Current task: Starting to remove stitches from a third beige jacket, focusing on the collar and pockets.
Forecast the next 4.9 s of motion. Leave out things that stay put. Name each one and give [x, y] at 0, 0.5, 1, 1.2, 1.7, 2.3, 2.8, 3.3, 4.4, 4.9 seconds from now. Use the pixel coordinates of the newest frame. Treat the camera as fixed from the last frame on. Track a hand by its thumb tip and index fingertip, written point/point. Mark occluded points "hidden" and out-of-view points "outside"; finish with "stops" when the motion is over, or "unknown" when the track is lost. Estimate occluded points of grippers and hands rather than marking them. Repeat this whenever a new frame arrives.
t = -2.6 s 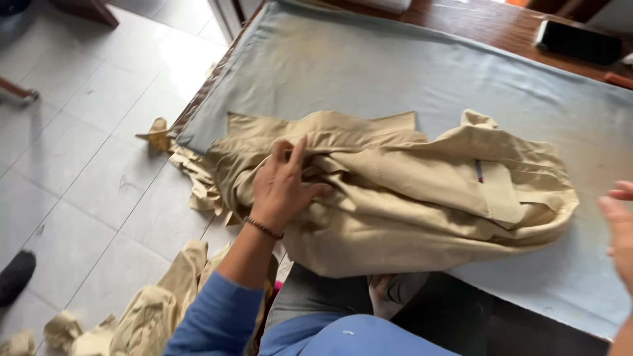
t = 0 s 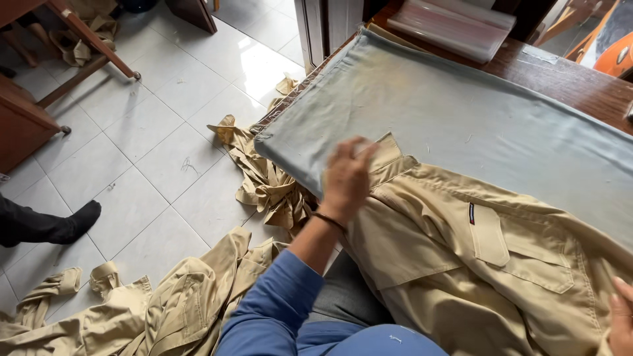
beige jacket: [494, 272] [499, 272] [488, 258] [470, 254] [423, 224] [424, 222] [464, 245] [474, 250] [494, 249] [496, 243]
black and red thread snips: hidden hidden hidden [468, 181] [439, 157] [452, 154] [445, 157] [447, 155] [430, 180] [433, 176]
left hand: [370, 169]/[376, 153] [414, 220]/[388, 170] [402, 163]/[381, 132] [391, 165]/[393, 161] [401, 182]/[399, 167] [403, 181]/[399, 168] [404, 180]/[400, 152] [415, 175]/[419, 150] [415, 171]/[406, 180] [418, 168]/[409, 174]

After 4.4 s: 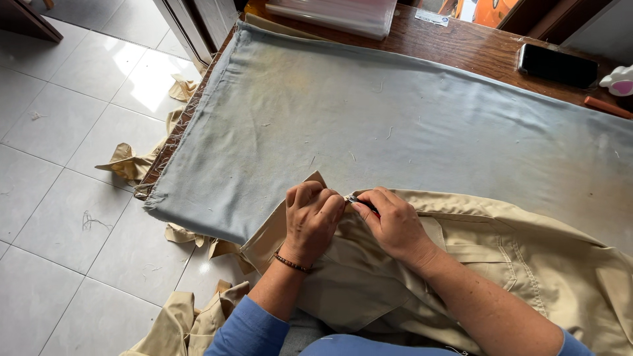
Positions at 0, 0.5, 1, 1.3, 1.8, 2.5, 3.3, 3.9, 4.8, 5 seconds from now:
black and red thread snips: [363, 203] [365, 199] [367, 196] [362, 193] [356, 192] [353, 190] [368, 187] [339, 203] [362, 176] [336, 195]
left hand: [344, 202]/[338, 216] [347, 200]/[340, 209] [337, 194]/[333, 181] [339, 193]/[326, 177] [341, 193]/[324, 175] [340, 194]/[324, 176] [327, 210]/[324, 208] [319, 200]/[311, 200] [306, 221]/[304, 221] [316, 242]/[293, 185]
right hand: [356, 210]/[361, 207] [363, 204]/[365, 204] [359, 204]/[365, 197] [357, 201]/[361, 195] [354, 199]/[358, 195] [353, 197]/[355, 193] [358, 195]/[366, 185] [335, 213]/[339, 205] [359, 183]/[363, 181] [319, 205]/[310, 201]

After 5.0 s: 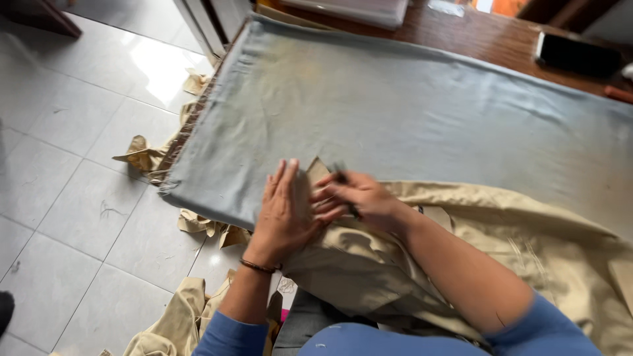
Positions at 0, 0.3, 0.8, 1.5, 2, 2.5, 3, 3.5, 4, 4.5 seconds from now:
beige jacket: [455, 262] [511, 277] [505, 271] [503, 275] [504, 276] [510, 278] [509, 278] [508, 276] [506, 275] [478, 267]
black and red thread snips: [343, 183] [356, 177] [561, 194] [438, 217] [426, 213] [442, 224] [444, 210] [433, 201] [464, 206] [491, 211]
left hand: [324, 229]/[301, 171] [335, 227]/[324, 179] [385, 248]/[406, 215] [420, 214]/[412, 212] [420, 211]/[413, 210] [429, 206]/[421, 205] [425, 196]/[417, 199] [431, 198]/[420, 199] [407, 173]/[403, 180] [417, 216]/[430, 216]
right hand: [327, 192]/[318, 188] [344, 185]/[326, 180] [546, 197]/[534, 187] [437, 227]/[438, 218] [431, 220]/[435, 222] [437, 234]/[441, 226] [443, 218]/[445, 213] [435, 210]/[438, 210] [448, 209]/[450, 207] [479, 210]/[478, 206]

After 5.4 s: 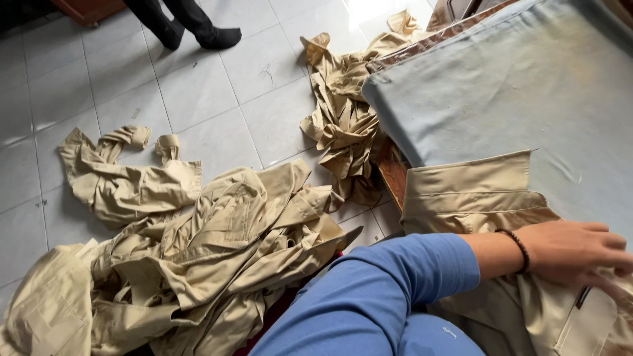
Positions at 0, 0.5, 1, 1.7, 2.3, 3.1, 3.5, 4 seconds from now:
beige jacket: [564, 297] [552, 303] [612, 355] outside outside outside outside outside
left hand: [620, 294]/[615, 280] [577, 329]/[603, 260] [486, 205]/[482, 154] [502, 200]/[492, 155] [522, 213]/[575, 174] outside outside outside

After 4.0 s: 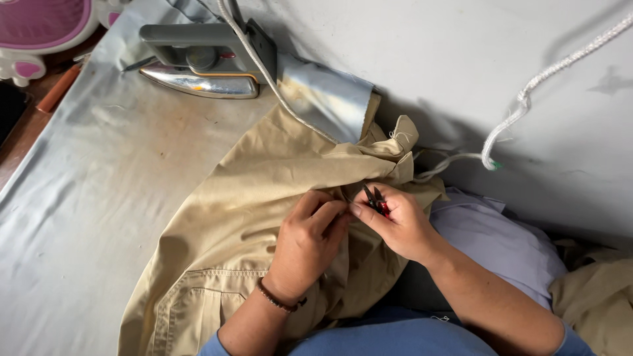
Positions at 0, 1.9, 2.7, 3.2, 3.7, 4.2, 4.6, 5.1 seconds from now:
beige jacket: [267, 242] [233, 311] outside outside outside outside outside outside
black and red thread snips: [376, 202] [216, 145] [258, 227] [221, 205] [162, 222] [197, 283] outside outside
left hand: [346, 218]/[345, 213] outside unknown
right hand: [356, 212]/[359, 220] [228, 155]/[208, 151] [251, 224]/[237, 228] [216, 236]/[232, 209] [179, 239]/[167, 226] [198, 299]/[194, 283] outside outside

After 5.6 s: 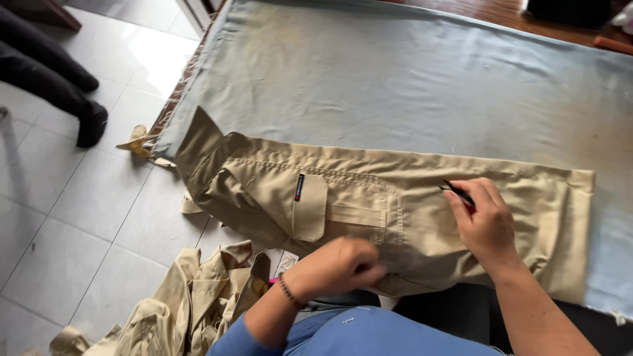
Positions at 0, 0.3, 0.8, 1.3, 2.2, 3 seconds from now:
beige jacket: [381, 218] [381, 218] [385, 220] [380, 221] [363, 220] [362, 219]
black and red thread snips: [459, 193] [455, 194] [454, 196] [455, 196] [239, 154] [240, 155]
left hand: [379, 275]/[363, 276] [257, 194]/[257, 191] [236, 176]/[236, 178] [231, 160]/[227, 159] [200, 144]/[209, 154] [205, 145]/[210, 152]
right hand: [448, 198]/[454, 190] [446, 197]/[453, 189] [445, 197]/[452, 189] [446, 196]/[453, 189] [237, 165]/[241, 156] [237, 161]/[243, 155]

